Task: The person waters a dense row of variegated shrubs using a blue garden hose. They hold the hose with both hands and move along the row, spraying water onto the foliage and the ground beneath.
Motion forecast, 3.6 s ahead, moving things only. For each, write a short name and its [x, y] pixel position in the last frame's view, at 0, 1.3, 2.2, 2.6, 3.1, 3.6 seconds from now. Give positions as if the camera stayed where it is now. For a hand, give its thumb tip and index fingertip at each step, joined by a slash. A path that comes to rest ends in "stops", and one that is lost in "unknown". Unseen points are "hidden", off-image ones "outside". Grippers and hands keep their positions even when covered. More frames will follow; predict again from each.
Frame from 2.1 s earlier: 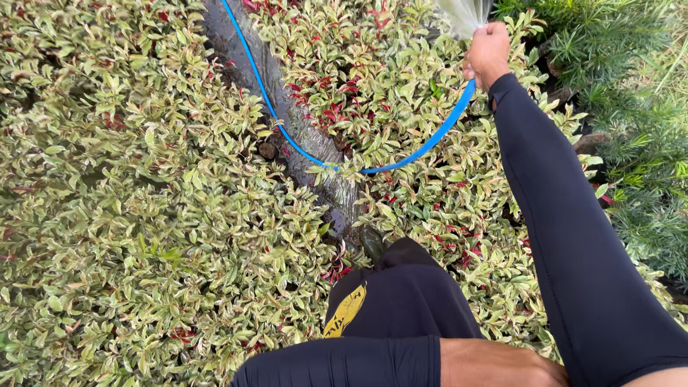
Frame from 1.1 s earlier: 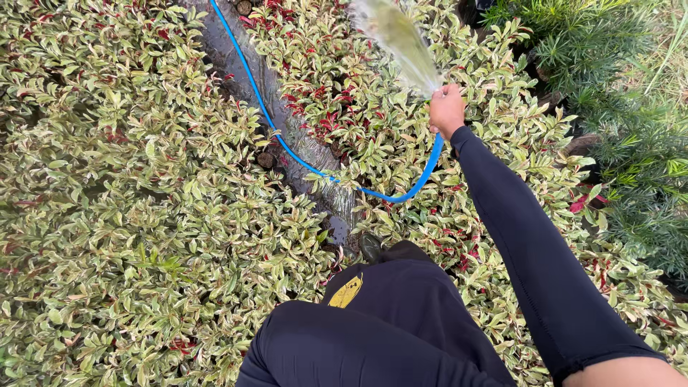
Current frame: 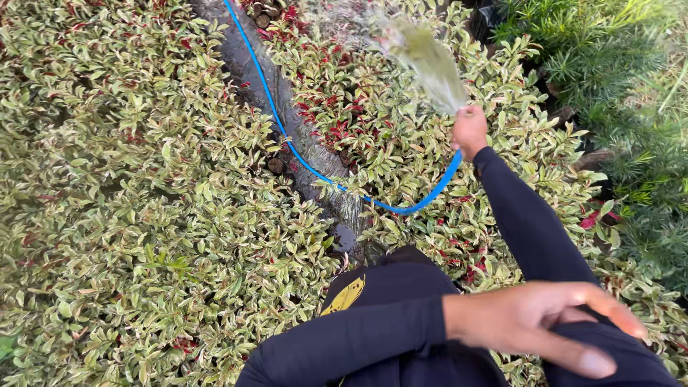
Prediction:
blue garden hose: [370, 200] [378, 203] [347, 232] [347, 226] [346, 222] [333, 222]
left hand: [587, 364]/[610, 342] [467, 255]/[465, 252] [422, 225]/[418, 226] [411, 205]/[404, 201] [390, 177]/[378, 166] [376, 182]/[365, 170]
right hand: [460, 111]/[462, 111] [451, 168]/[451, 168] [434, 190]/[430, 187] [402, 186]/[420, 170] [300, 303]/[295, 283] [300, 308]/[295, 302]

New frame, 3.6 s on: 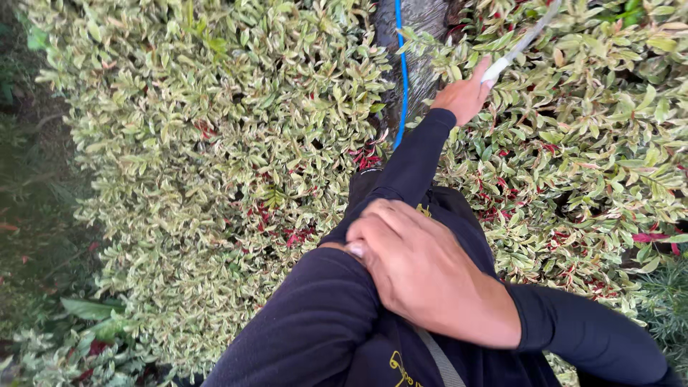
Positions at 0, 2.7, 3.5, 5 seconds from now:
blue garden hose: [405, 102] [479, 24] [409, 73] [420, 109]
left hand: [488, 83]/[485, 57] [540, 112]/[554, 77] [532, 104]/[547, 73] outside
right hand: [359, 249]/[357, 241] outside/[388, 369] outside [368, 325]/[362, 320]

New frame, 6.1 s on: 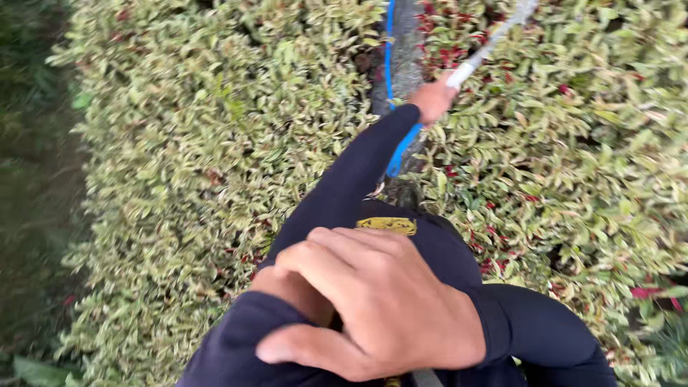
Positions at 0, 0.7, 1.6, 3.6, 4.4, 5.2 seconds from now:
blue garden hose: [397, 157] [383, 148] [408, 108] [437, 173] [397, 217] [399, 178]
left hand: [453, 88]/[451, 72] [445, 68]/[446, 49] [441, 146]/[429, 157] [402, 138]/[410, 135] [372, 187]/[364, 201] [383, 147]/[374, 164]
right hand: [295, 339]/[314, 293] [356, 336]/[344, 313] [473, 152]/[476, 141] [571, 145]/[564, 156] [516, 157]/[514, 155] [547, 112]/[546, 111]

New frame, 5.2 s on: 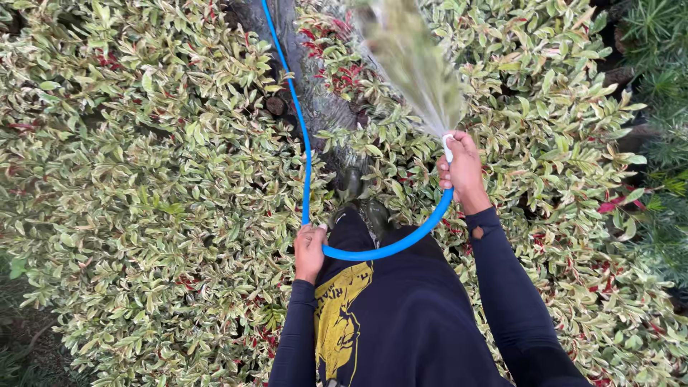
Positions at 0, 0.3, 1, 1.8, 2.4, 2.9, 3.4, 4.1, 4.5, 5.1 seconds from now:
blue garden hose: [349, 256] [325, 232] [295, 203] [347, 221] [373, 241] [383, 263] [388, 248] [410, 254] [420, 270] [417, 266]
left hand: [322, 227]/[321, 245] [301, 209]/[302, 227] [280, 181]/[279, 201] [333, 184]/[313, 201] [371, 209]/[346, 220] [383, 237]/[352, 236] [395, 225]/[367, 231] [415, 231]/[384, 240] [425, 250]/[392, 254] [423, 247]/[389, 251]
right hand: [450, 140]/[448, 138] [427, 112]/[426, 109] [399, 79]/[400, 75] [477, 151]/[475, 147] [524, 197]/[528, 190] [536, 247]/[537, 243] [556, 200]/[558, 197] [598, 191]/[600, 185] [609, 219]/[614, 216] [611, 205]/[617, 200]

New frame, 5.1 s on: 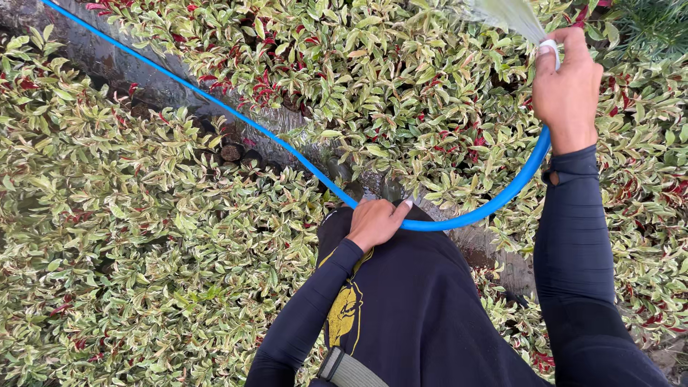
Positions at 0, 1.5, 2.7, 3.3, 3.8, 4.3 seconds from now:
blue garden hose: [414, 226] [333, 211] [276, 200] [303, 216] [289, 214] [285, 204]
left hand: [410, 204]/[386, 226] [318, 191]/[316, 213] [260, 176]/[258, 199] [291, 194]/[289, 212] [277, 202]/[271, 211] [271, 182]/[268, 195]
right hand: [549, 49]/[553, 40] [405, 78]/[401, 86] [377, 95]/[370, 99] [422, 127]/[415, 132] [388, 143]/[381, 143] [389, 141]/[383, 141]

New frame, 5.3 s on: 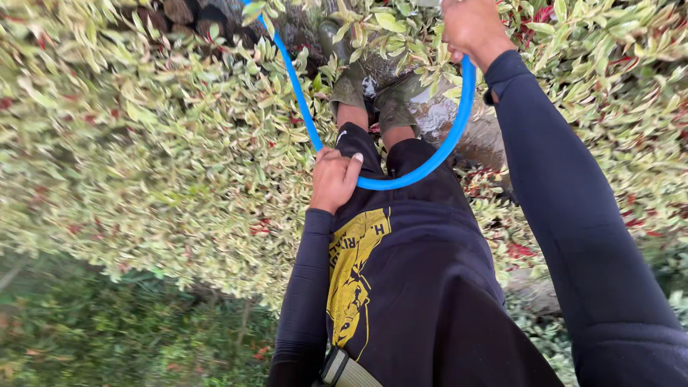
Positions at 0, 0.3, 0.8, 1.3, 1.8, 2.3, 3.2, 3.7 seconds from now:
blue garden hose: [382, 185] [367, 192] [389, 203] [417, 209] [406, 209] [396, 210] [403, 204] [403, 203]
left hand: [360, 157]/[352, 173] [339, 164]/[334, 185] [365, 173]/[356, 192] [406, 175]/[387, 189] [394, 174]/[375, 189] [381, 177]/[364, 195] [391, 171]/[365, 188] [393, 170]/[367, 186]
right hand: [446, 11]/[442, 21] [433, 14]/[432, 12] [468, 58]/[474, 54] [519, 106]/[527, 99] [502, 97]/[508, 90] [498, 72]/[501, 68] [519, 65]/[520, 58] [538, 43]/[543, 34]

